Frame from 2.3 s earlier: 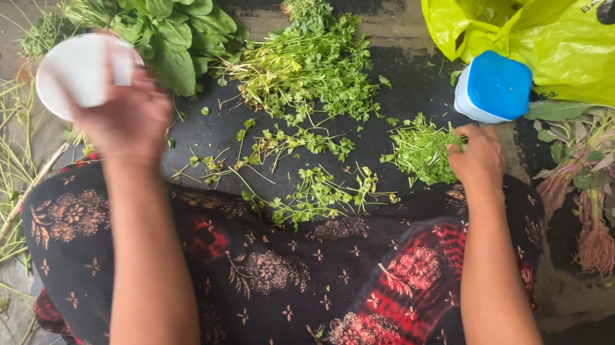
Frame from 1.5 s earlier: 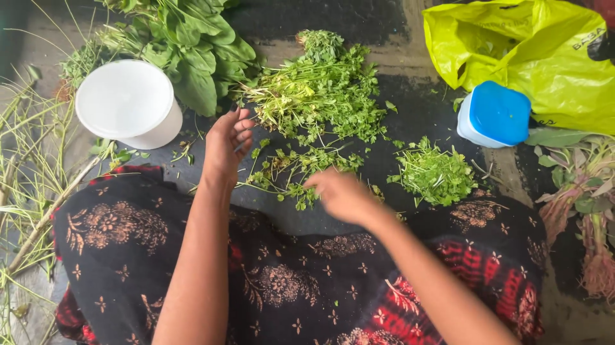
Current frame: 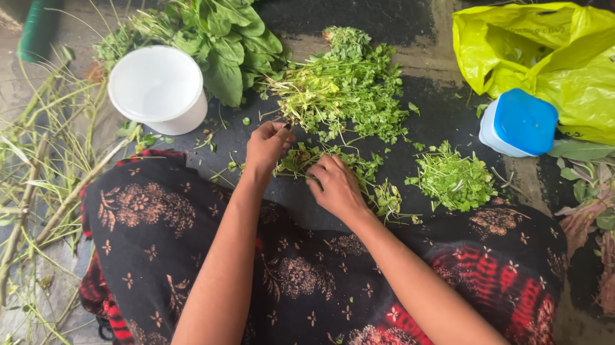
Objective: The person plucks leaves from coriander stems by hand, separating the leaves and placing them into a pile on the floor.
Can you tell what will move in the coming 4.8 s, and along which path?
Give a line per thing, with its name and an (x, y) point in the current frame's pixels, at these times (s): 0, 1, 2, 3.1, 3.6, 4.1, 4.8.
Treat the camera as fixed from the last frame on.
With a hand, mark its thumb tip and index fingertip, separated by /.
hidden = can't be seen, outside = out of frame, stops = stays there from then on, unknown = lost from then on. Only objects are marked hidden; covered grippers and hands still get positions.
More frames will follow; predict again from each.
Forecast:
long thick-stemmed coriander sprig: hidden hidden (329, 160) (332, 149) (324, 157) (323, 139) (318, 150)
left hand: (286, 130)/(287, 128) (283, 131)/(283, 134) (334, 177)/(339, 154) (327, 155)/(331, 152) (319, 149)/(319, 148) (288, 135)/(291, 138) (323, 150)/(325, 160)
right hand: (308, 180)/(310, 172) (298, 183)/(299, 176) (337, 153)/(335, 151) (332, 162)/(343, 152) (330, 160)/(334, 158) (361, 151)/(349, 153) (336, 158)/(326, 158)

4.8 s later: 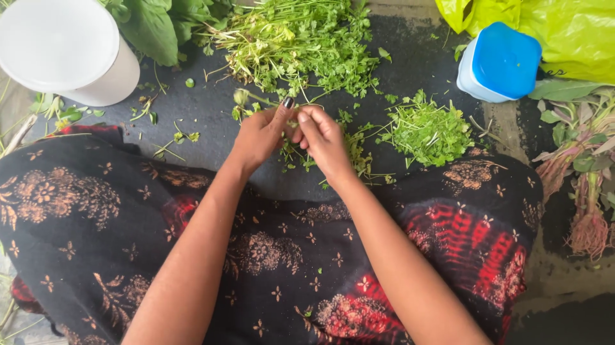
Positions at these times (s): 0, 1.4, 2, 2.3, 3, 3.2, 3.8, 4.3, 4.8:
long thick-stemmed coriander sprig: (281, 107) (264, 124) (254, 117) (243, 114) (268, 115) (263, 109) (280, 120) (297, 125) (301, 132)
left hand: (286, 106)/(292, 118) (235, 82)/(256, 78) (216, 78)/(237, 72) (226, 84)/(246, 78) (258, 93)/(279, 95) (258, 92)/(281, 98) (276, 104)/(299, 115) (299, 119)/(308, 120) (300, 125)/(309, 126)
right hand: (302, 115)/(291, 116) (286, 163)/(269, 160) (290, 162)/(274, 161) (300, 167)/(287, 177) (296, 160)/(285, 164) (307, 149)/(293, 150) (309, 144)/(294, 142) (306, 146)/(295, 144) (316, 137)/(304, 134)

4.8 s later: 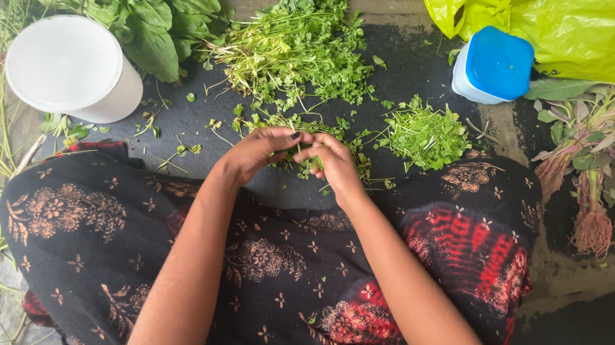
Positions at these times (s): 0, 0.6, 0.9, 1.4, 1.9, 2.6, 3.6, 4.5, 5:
long thick-stemmed coriander sprig: (298, 144) (294, 140) (295, 138) (297, 138) (299, 144) (309, 154) (315, 144) (302, 147) (265, 121)
left hand: (297, 138)/(306, 138) (294, 139)/(301, 140) (294, 133)/(297, 138) (299, 139)/(308, 144) (295, 131)/(303, 140) (302, 155)/(305, 146) (50, 64)/(82, 35) (296, 148)/(301, 145) (274, 119)/(280, 114)
right hand: (313, 149)/(302, 146) (305, 158)/(299, 157) (311, 159)/(305, 160) (305, 151)/(302, 154) (303, 152)/(300, 146) (304, 160)/(304, 159) (320, 146)/(311, 154) (314, 148)/(309, 147) (328, 149)/(325, 147)

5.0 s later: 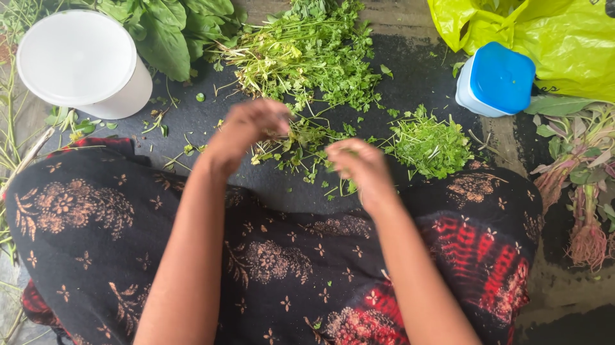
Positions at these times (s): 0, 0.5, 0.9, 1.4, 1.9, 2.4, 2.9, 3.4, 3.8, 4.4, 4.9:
long thick-stemmed coriander sprig: (274, 123) (180, 98) stops
leafy coriander sprig: (361, 167) (361, 167) (361, 167) (356, 152) (343, 154) (321, 160) (309, 152) (304, 151) (300, 145) (308, 149) (302, 147)
left hand: (281, 121)/(286, 117) (136, 83)/(121, 66) (230, 90)/(230, 81) (263, 98)/(264, 92) (315, 140)/(319, 135) (249, 80)/(257, 95) (297, 114)/(305, 124) (269, 96)/(281, 104) (284, 103)/(294, 113) (303, 127)/(307, 138) (304, 126)/(311, 131)
right hand: (331, 153)/(329, 151) (449, 136)/(447, 123) (437, 129)/(429, 115) (336, 169)/(333, 168) (340, 125)/(339, 110) (346, 160)/(339, 151) (335, 137)/(308, 147) (315, 166)/(301, 167) (330, 164)/(315, 167) (320, 164)/(306, 162) (327, 159)/(313, 157)

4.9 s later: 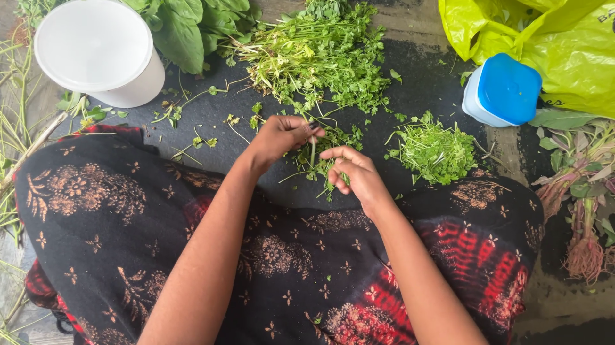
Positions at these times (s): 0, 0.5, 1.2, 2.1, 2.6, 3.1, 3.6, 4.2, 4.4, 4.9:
leafy coriander sprig: (313, 149) (326, 152) (323, 150) (327, 152) (330, 156) (330, 151) (333, 155) hidden hidden hidden
left hand: (316, 128)/(322, 133) (321, 132)/(323, 139) (317, 132)/(322, 138) (323, 143)/(325, 147) (325, 145)/(329, 143) (326, 150)/(327, 150) (326, 147)/(329, 144) (287, 107)/(292, 106) (284, 105)/(290, 107) (280, 101)/(288, 105)
right hand: (336, 162)/(323, 159) (331, 165)/(318, 162) (338, 166)/(325, 166) (335, 162)/(326, 161) (335, 153)/(326, 152) (334, 161)/(329, 158) (340, 151)/(331, 152) (447, 145)/(444, 134) (467, 144)/(458, 127) (335, 152)/(319, 140)

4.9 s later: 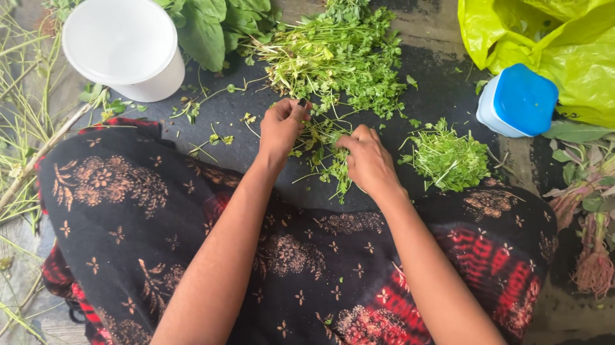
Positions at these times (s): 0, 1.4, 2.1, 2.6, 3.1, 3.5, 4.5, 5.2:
small yellowish coriander sprig: hidden (309, 148) (322, 145) (341, 138) (322, 120) (331, 134) (336, 134) (338, 140)
left hand: (302, 104)/(309, 109) (289, 99)/(300, 107) (310, 118)/(312, 120) (336, 141)/(338, 136) (310, 103)/(313, 107) (322, 120)/(326, 119) (334, 140)/(336, 138) (335, 139)/(338, 141)
right hand: (352, 157)/(338, 145) (330, 159)/(329, 155) (332, 152)/(331, 148) (344, 146)/(337, 151) (356, 150)/(352, 161) (336, 155)/(323, 153) (340, 153)/(334, 154) (351, 148)/(340, 148)

